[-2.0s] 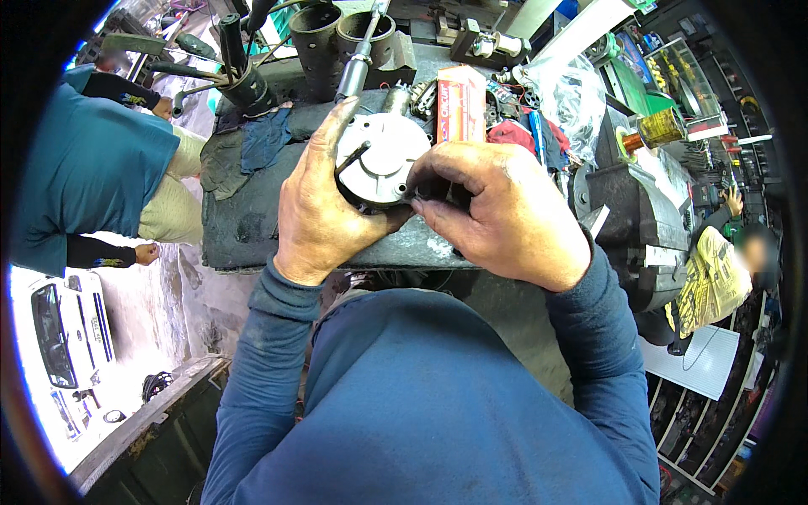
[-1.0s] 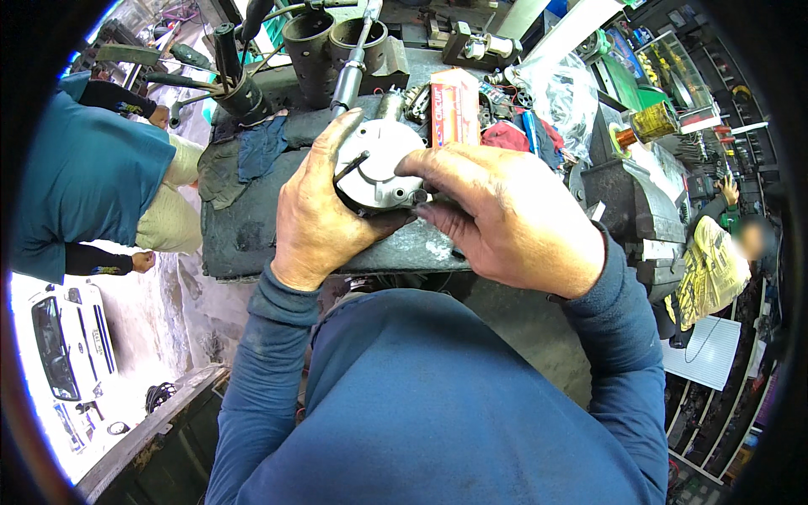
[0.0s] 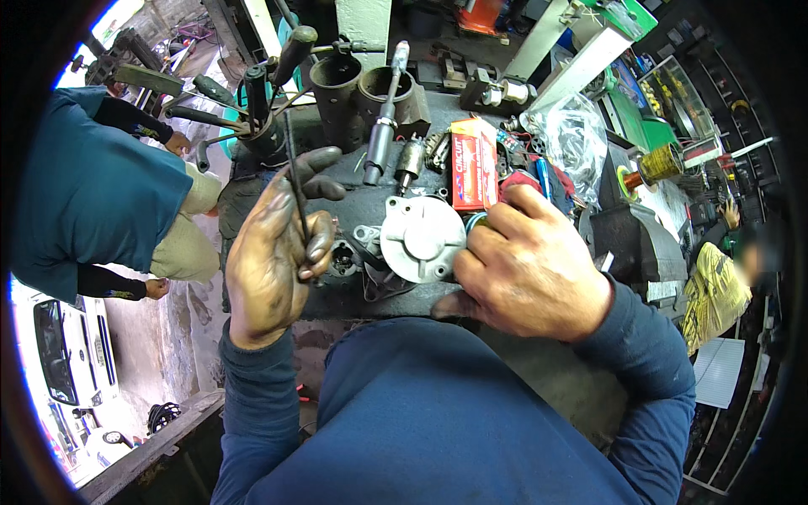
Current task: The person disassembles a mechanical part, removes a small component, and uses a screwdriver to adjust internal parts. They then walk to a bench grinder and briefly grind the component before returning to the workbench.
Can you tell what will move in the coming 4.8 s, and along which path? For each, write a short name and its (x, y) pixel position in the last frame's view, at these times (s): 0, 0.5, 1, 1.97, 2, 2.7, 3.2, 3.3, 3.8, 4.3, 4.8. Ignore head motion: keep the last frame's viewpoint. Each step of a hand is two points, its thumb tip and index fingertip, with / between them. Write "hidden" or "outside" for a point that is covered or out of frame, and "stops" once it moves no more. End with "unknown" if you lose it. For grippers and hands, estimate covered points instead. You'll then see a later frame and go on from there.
starter motor with round silver end cap: (417, 241) (417, 241) (417, 241) (443, 274) (443, 274) (441, 272) (439, 273) (436, 275) (435, 271) (435, 275) (430, 278)
long dark through bolt: (297, 183) (372, 112) (547, 186) (410, 191) (410, 200) (388, 198) (381, 198) (381, 202) (383, 200) hidden hidden
left hand: (287, 191)/(319, 151) (348, 99)/(383, 98) (356, 181)/(364, 171) (395, 237)/(408, 231) (395, 237)/(408, 231) (397, 235)/(406, 231) (398, 232)/(408, 228) (396, 232)/(408, 229) (377, 216)/(393, 192) (368, 211)/(379, 195) (368, 210)/(376, 195)
right hand: (480, 291)/(479, 269) (445, 206)/(458, 148) (689, 131)/(632, 116) (384, 225)/(417, 201) (393, 229)/(414, 204) (420, 227)/(406, 205) (421, 230)/(421, 207) (418, 234)/(430, 207) (430, 243)/(423, 200) (434, 246)/(439, 212) (426, 244)/(429, 207)

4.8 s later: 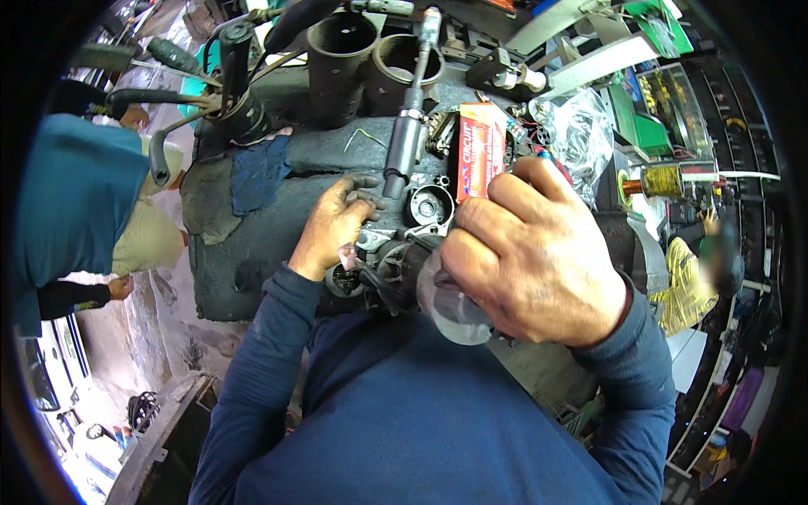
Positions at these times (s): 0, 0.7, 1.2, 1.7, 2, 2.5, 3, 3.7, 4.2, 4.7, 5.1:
starter motor with round silver end cap: (436, 285) (470, 294) (499, 277) (470, 283) (449, 265) (461, 258) (455, 264) stops
left hand: (366, 205)/(373, 184) (462, 356)/(457, 228) (483, 331)/(474, 226) (472, 330)/(436, 216) (284, 304)/(248, 276) (314, 286)/(304, 272) (323, 274)/(319, 263) (316, 276)/(306, 259) (311, 269)/(304, 255) (312, 270)/(310, 253) (339, 347)/(335, 335)
right hand: (469, 290)/(482, 255) (429, 305)/(435, 229) (430, 298)/(432, 230) (426, 298)/(421, 232) (461, 268)/(440, 236) (450, 297)/(455, 248) (422, 290)/(430, 271) (422, 303)/(441, 258) (446, 315)/(476, 251) (447, 317)/(467, 261) (474, 369)/(475, 349)

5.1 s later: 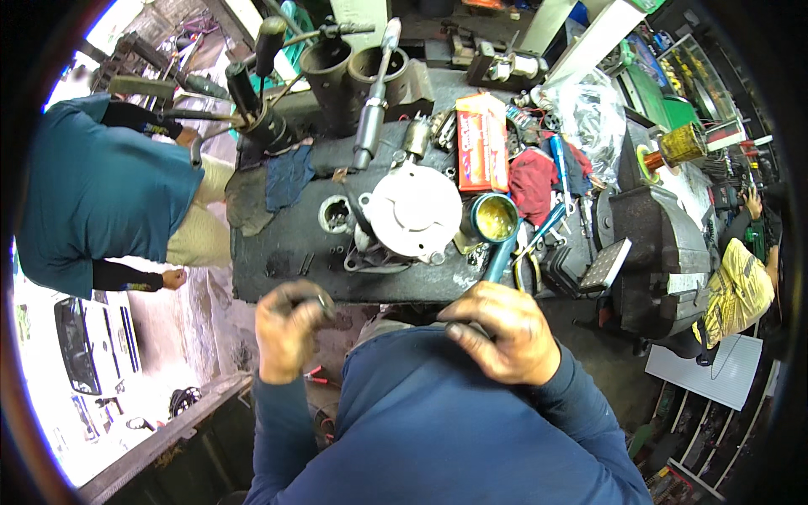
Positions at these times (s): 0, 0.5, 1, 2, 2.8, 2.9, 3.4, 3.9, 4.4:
small metal screw: (323, 307) (437, 294) (424, 227) (410, 176) stops
blue-handled screwdriver: (558, 162) (558, 162) (558, 162) (558, 162) (558, 162) (558, 162) (570, 123) outside (468, 18)
left hand: (323, 303)/(323, 295) (430, 305)/(416, 287) (384, 235)/(381, 202) (372, 222)/(369, 189) (389, 199)/(385, 160) (388, 199)/(384, 159) (402, 196)/(405, 158) (408, 192)/(425, 169) (414, 192)/(425, 163)
right hand: (448, 334)/(446, 310) (441, 311)/(438, 275) (445, 251)/(438, 209) (451, 197)/(438, 166) (609, 168)/(612, 160) (582, 156)/(583, 153) (565, 121)/(583, 123) unknown

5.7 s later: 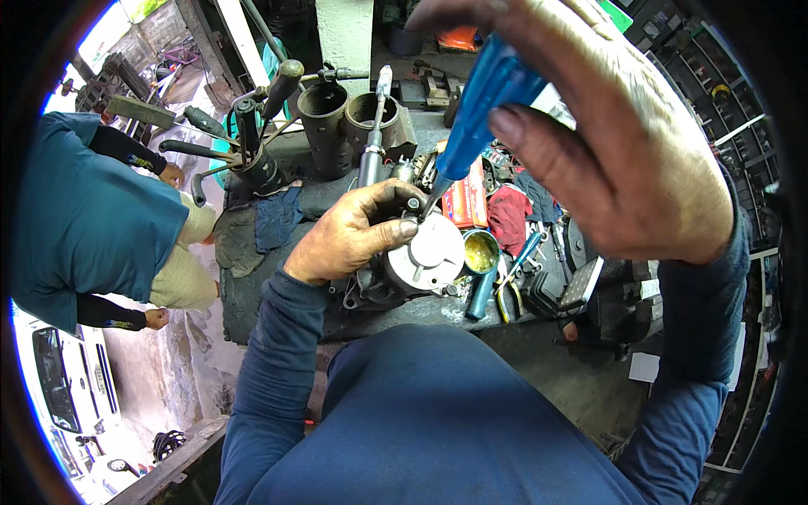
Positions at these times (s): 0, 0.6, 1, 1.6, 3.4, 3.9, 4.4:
small metal screw: (420, 220) (422, 219) (422, 219) (423, 219) (418, 219) (442, 210) (424, 216)
blue-handled screwdriver: (477, 120) (482, 143) (478, 149) (487, 142) (453, 136) (461, 136) (469, 136)
left hand: (415, 230)/(424, 207) (414, 229)/(426, 207) (410, 229)/(422, 207) (415, 229)/(423, 205) (424, 226)/(435, 205) stops
right hand: (494, 139)/(488, 51) (486, 142)/(477, 66) (484, 139)/(473, 68) (502, 123)/(488, 61) (550, 101)/(534, 63) unknown

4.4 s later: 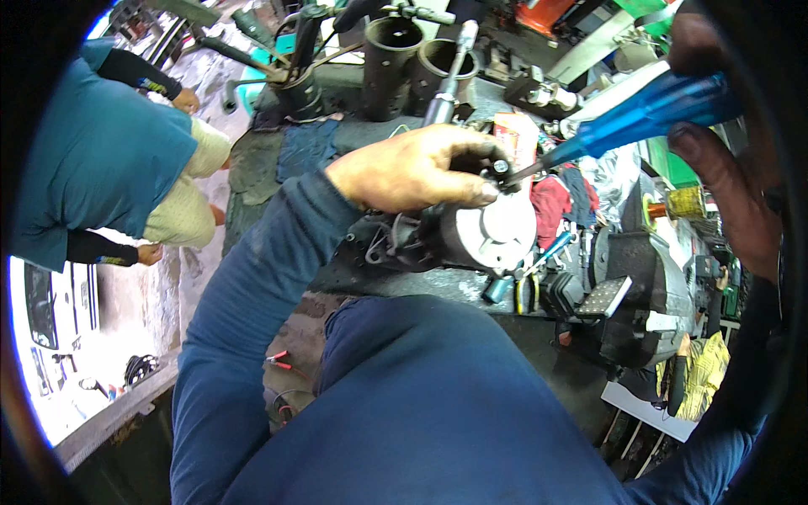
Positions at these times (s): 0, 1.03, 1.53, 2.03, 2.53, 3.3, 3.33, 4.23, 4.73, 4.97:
starter motor with round silver end cap: (473, 232) (471, 227) (471, 227) (471, 227) (471, 227) (482, 224) (483, 224) (485, 223) stops
small metal screw: hidden hidden hidden (380, 266) (482, 269) (521, 262) (521, 262) (504, 262) stops
blue-handled screwdriver: (629, 124) (689, 252) (592, 259) (575, 255) (589, 256) (636, 266) (635, 265) (659, 269) (655, 261) (647, 269)
left hand: (490, 197)/(504, 176) (324, 206)/(320, 193) (338, 258)/(325, 254) (367, 265)/(372, 247) (454, 295)/(489, 276) (470, 276)/(486, 239) (470, 277)/(487, 241) (474, 282)/(492, 239) (473, 278)/(495, 243) (466, 270)/(493, 239)
right hand: (690, 124)/(679, 85) (733, 228)/(727, 195) (563, 244)/(565, 237) (548, 241)/(553, 236) (563, 240)/(567, 235) unknown

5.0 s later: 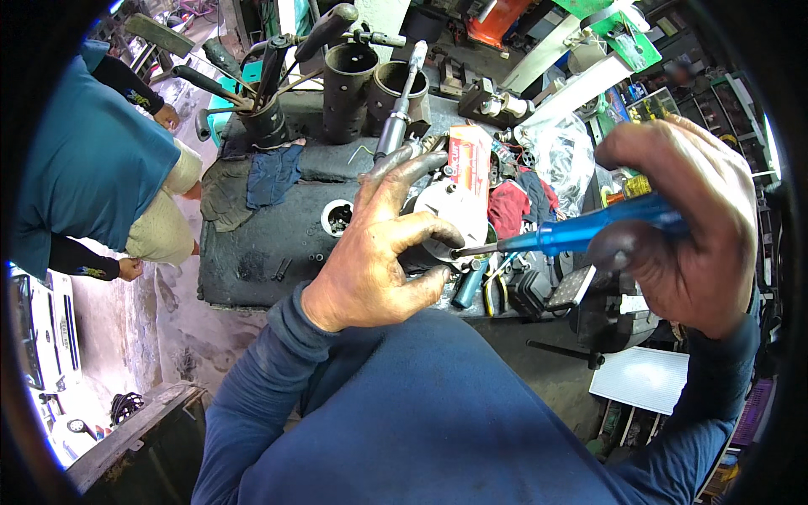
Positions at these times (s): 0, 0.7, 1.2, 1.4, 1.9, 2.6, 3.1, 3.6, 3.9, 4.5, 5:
small metal screw: (454, 254) (453, 255) (460, 253) (455, 261) (446, 273) (353, 220) (353, 258) hidden hidden hidden hidden
blue-handled screwdriver: (583, 232) (589, 196) (594, 205) (653, 181) (584, 278) (570, 241) (569, 270) (525, 308) (488, 310) (492, 320) (534, 281)
left hand: (429, 270)/(451, 238) (427, 263)/(451, 232) (433, 261)/(453, 239) (428, 262)/(448, 242) (426, 290)/(440, 261) (349, 228)/(351, 212) (351, 269)/(349, 245) (343, 313)/(335, 302) (318, 334)/(308, 325) (309, 262)/(303, 251) (298, 248)/(289, 233)
right hand: (611, 242)/(619, 128) (632, 215)/(620, 94) (654, 186)/(645, 93) (738, 155)/(724, 122) (625, 276)/(619, 260) (610, 238)/(606, 226) (607, 269)/(609, 252) (546, 302)/(559, 291) (502, 315)/(513, 305) (498, 326)/(515, 316) (527, 282)/(544, 272)

